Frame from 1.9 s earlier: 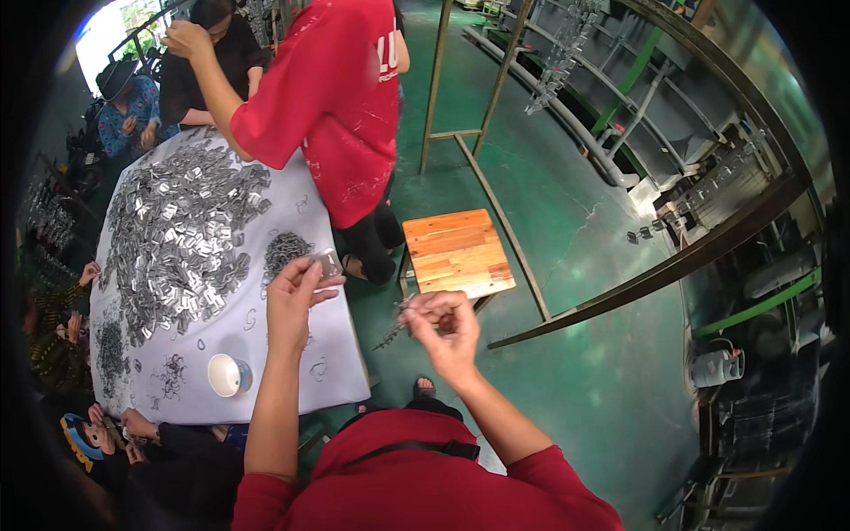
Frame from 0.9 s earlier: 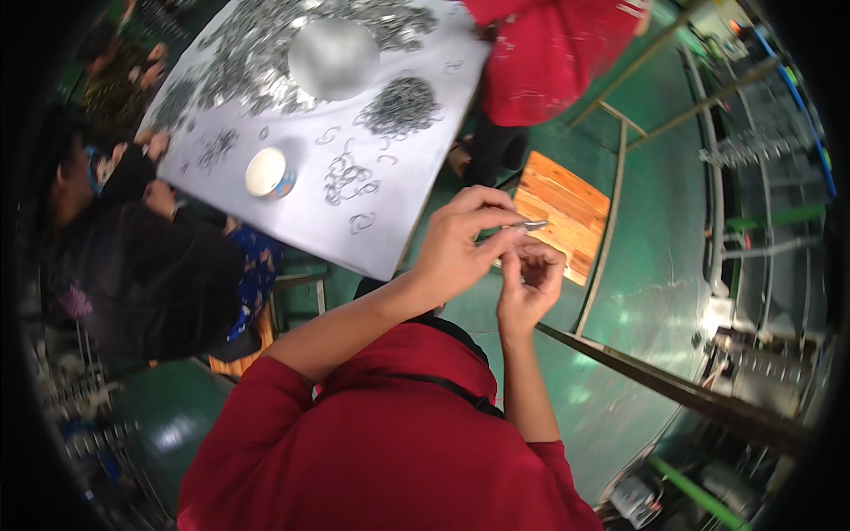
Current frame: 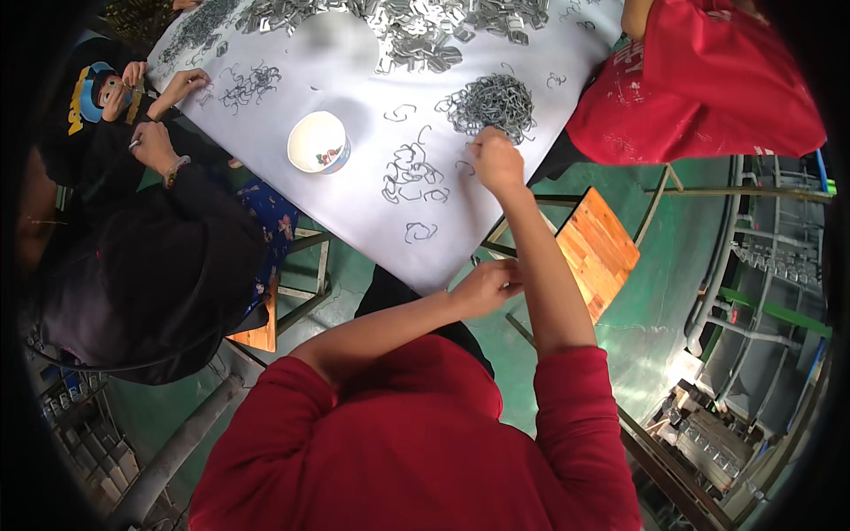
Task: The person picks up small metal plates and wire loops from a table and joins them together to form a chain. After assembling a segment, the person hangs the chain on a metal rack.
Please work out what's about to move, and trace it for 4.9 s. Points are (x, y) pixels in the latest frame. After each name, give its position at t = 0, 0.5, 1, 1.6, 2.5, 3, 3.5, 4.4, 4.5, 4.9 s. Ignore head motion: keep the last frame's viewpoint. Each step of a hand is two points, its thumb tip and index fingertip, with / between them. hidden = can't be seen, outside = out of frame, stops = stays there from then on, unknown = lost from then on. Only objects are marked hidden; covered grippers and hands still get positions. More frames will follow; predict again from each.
chain of metal plates and wire loops: (547, 288) (547, 289) (543, 279) (555, 259) (560, 278) (581, 273) hidden hidden hidden hidden
small metal plate: (569, 297) (548, 282) hidden hidden hidden hidden hidden hidden hidden hidden
small metal plate: hidden hidden hidden hidden (568, 243) (595, 260) (572, 265) hidden hidden hidden
left hand: (520, 288)/(528, 279) (530, 283)/(549, 272) (526, 234)/(540, 223) (389, 50)/(401, 43) (563, 243)/(563, 236) (588, 261)/(592, 250) (566, 265)/(571, 256) (528, 283)/(538, 272) stops
right hand: (475, 145)/(482, 142) (553, 296)/(565, 293) (567, 301)/(578, 313) (569, 282)/(579, 296) (563, 278)/(570, 287) (577, 276)/(584, 284) (585, 281)/(585, 285) (480, 136)/(477, 132) (483, 142)/(482, 138) (474, 147)/(476, 140)

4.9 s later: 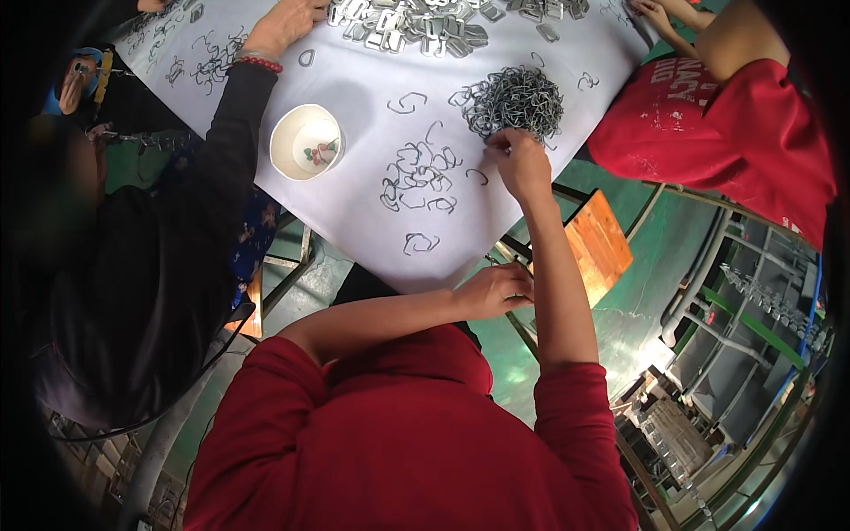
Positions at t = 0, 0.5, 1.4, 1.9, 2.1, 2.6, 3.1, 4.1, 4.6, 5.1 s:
chain of metal plates and wire loops: hidden hidden (552, 310) (545, 294) (547, 288) (539, 282) (552, 294) (539, 296) (533, 297) (540, 282)
small metal plate: hidden hidden hidden hidden hidden (568, 257) (554, 288) (539, 290) (532, 291) hidden
wire loop: hidden (459, 153) (557, 307) hidden hidden hidden hidden hidden hidden hidden
wire loop: hidden hidden hidden hidden hidden hidden hidden hidden (548, 299) (543, 277)
left hand: (523, 303)/(534, 297) (520, 301)/(533, 293) (538, 306)/(555, 299) (456, 37)/(458, 26) (446, 28)/(447, 19) (564, 255)/(570, 245) (545, 286)/(549, 277) (492, 276)/(492, 270) (524, 285)/(530, 278) (533, 281)/(543, 272)
right hand: (490, 150)/(492, 141) (469, 155)/(474, 147) (553, 313)/(565, 316) (561, 326)/(574, 339) (562, 321)/(574, 333) (547, 296)/(556, 304) (551, 295)/(558, 295) (452, 146)/(458, 139) (548, 304)/(563, 297) (535, 287)/(547, 289)

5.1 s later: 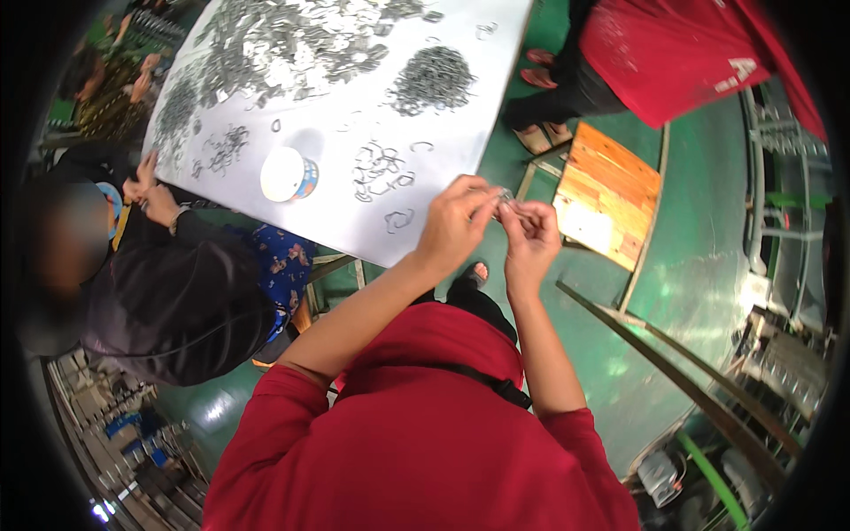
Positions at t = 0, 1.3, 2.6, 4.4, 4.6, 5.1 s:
chain of metal plates and wire loops: (503, 200) (505, 199) hidden (489, 190) (505, 193) hidden
small metal plate: hidden hidden hidden (490, 149) (507, 172) (508, 192)
left hand: (490, 200)/(497, 188) (499, 182)/(500, 168) (487, 207)/(488, 197) (480, 153)/(484, 136) (497, 174)/(498, 158) (495, 198)/(497, 187)
right hand: (503, 209)/(518, 207) (508, 207)/(521, 208) (395, 137)/(397, 130) (502, 202)/(521, 201) (502, 203)/(520, 201) (504, 211)/(519, 208)

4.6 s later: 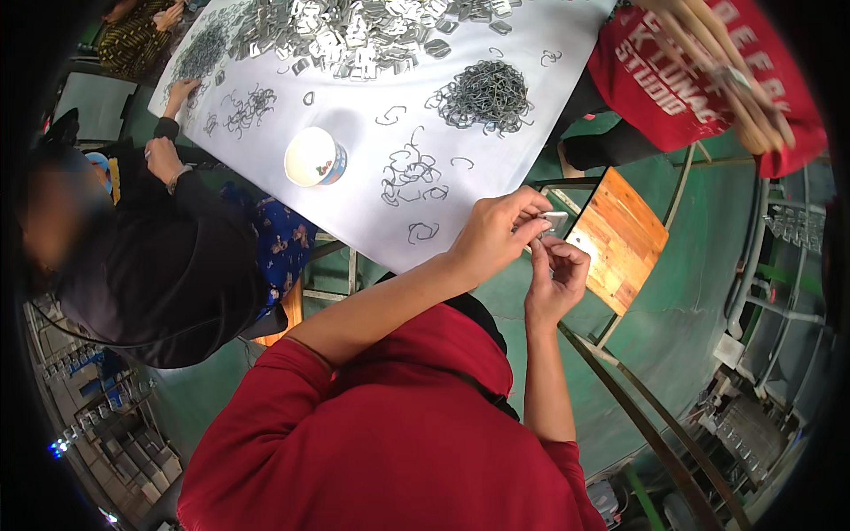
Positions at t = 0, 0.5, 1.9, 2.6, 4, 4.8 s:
chain of metal plates and wire loops: (542, 236) hidden (532, 267) (627, 384) (703, 484) hidden
small metal plate: (552, 220) (548, 240) (561, 266) hidden hidden hidden
wire loop: hidden hidden (572, 285) (689, 359) hidden hidden
left hand: (542, 220)/(548, 204) (533, 241)/(539, 232) (552, 269)/(558, 259) (656, 349)/(675, 346) unknown
right hand: (535, 245)/(554, 249) (534, 251)/(549, 252) (583, 289)/(611, 270) (677, 368)/(685, 378) (655, 509)/(655, 518) (637, 511)/(638, 517)

